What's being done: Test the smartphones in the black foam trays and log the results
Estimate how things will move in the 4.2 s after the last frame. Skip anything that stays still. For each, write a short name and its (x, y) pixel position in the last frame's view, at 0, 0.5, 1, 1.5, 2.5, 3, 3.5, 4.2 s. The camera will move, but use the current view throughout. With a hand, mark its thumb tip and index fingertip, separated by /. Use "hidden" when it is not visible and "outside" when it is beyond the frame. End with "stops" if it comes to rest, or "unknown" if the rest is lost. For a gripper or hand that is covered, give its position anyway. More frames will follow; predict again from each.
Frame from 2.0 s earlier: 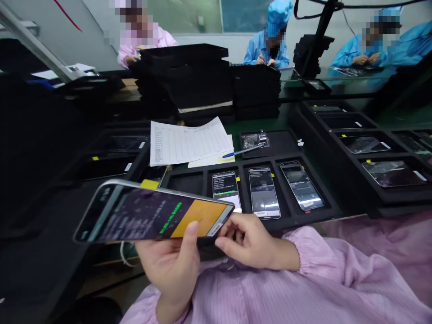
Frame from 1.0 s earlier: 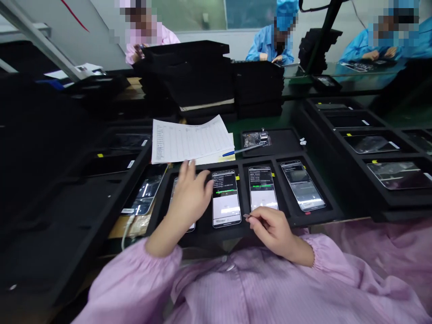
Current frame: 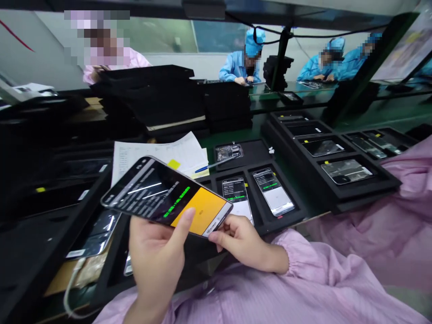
smartphone with yellow sticker: (169, 198) (178, 198) (169, 197) (200, 216) stops
smartphone with yellow sticker: (237, 200) (237, 200) (237, 200) (237, 200) (239, 178) (235, 179) (241, 203) (240, 204)
small metal USB test plug: (210, 237) (216, 228) (236, 218) (259, 206) (259, 216) (255, 215) (291, 186) (308, 201)
left hand: (193, 206)/(171, 202) (191, 199)/(174, 197) (189, 197)/(177, 192) (234, 201)/(226, 181) (246, 184)/(223, 169) (245, 186)/(223, 174) (242, 198)/(226, 176) (282, 184)/(269, 170)
right hand: (204, 239)/(211, 237) (214, 231)/(218, 235) (238, 218)/(244, 235) (262, 204)/(263, 220) (260, 210)/(261, 220) (255, 211)/(255, 224) (294, 189)/(293, 201) (313, 201)/(317, 212)

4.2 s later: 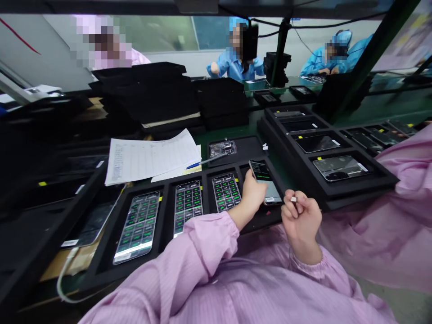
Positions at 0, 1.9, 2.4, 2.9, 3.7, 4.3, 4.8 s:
black foam four-slot tray: (207, 205) (214, 211) (215, 211) (210, 212) stops
right hand: (297, 199)/(302, 210) (277, 190)/(275, 193) (275, 182)/(270, 185) (274, 183)/(269, 184) (233, 197)/(235, 195) (233, 197)/(233, 198) (233, 199)/(232, 198)

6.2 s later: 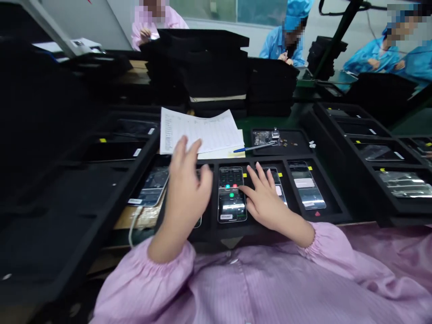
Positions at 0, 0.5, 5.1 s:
left hand: (208, 169)/(208, 147) (187, 208)/(192, 192) unknown
right hand: (248, 199)/(239, 189) (248, 203)/(240, 195) (282, 135)/(271, 130)

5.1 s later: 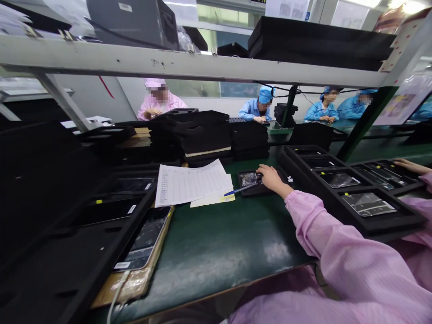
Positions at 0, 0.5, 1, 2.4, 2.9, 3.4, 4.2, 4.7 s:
blue ballpoint pen: (241, 189) (241, 189) (218, 182) (217, 188) stops
black foam four-slot tray: (331, 176) (331, 176) (331, 176) (310, 194) (254, 246) (256, 241) (250, 236) (250, 236)
smartphone with yellow sticker: (367, 203) (367, 203) (367, 203) (293, 208) (185, 277) (198, 253) (189, 249) (189, 249)
smartphone with yellow sticker: (338, 179) (338, 179) (338, 179) (314, 186) (237, 252) (239, 242) (233, 239) (233, 239)
smartphone with yellow sticker: (319, 162) (319, 162) (319, 162) (321, 171) (274, 227) (273, 228) (266, 226) (266, 226)
smartphone with yellow sticker: (306, 151) (306, 151) (306, 151) (327, 161) (303, 218) (300, 222) stops
right hand: (265, 175)/(256, 171) (373, 221)/(363, 213) (404, 237)/(394, 227) (341, 247)/(318, 251) (302, 259)/(294, 258) (308, 223)/(312, 218) (297, 221)/(300, 213) (277, 226)/(273, 217)

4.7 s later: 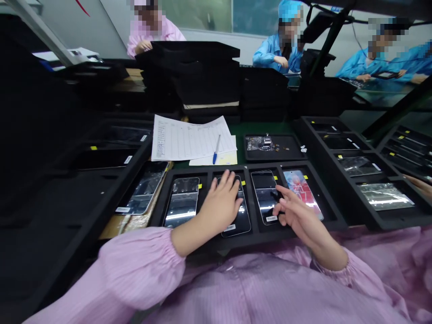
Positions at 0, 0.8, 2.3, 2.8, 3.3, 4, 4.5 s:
right hand: (280, 197)/(276, 187) (279, 205)/(272, 197) (315, 190)/(304, 178) (315, 198)/(305, 189) (303, 202)/(294, 192) (291, 205)/(282, 190) (285, 210)/(275, 198)

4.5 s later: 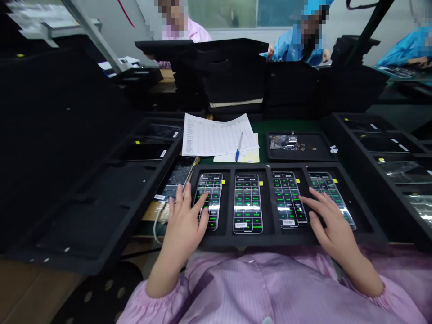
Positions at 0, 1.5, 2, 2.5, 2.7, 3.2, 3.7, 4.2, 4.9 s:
left hand: (204, 208)/(206, 195) (201, 199)/(202, 185) unknown
right hand: (310, 213)/(299, 199) (305, 190)/(293, 179) (345, 189)/(334, 176) (335, 191)/(324, 178) (340, 191)/(329, 177) (337, 202)/(325, 195) (336, 212)/(326, 205) (298, 192)/(286, 180) (299, 215)/(287, 210)

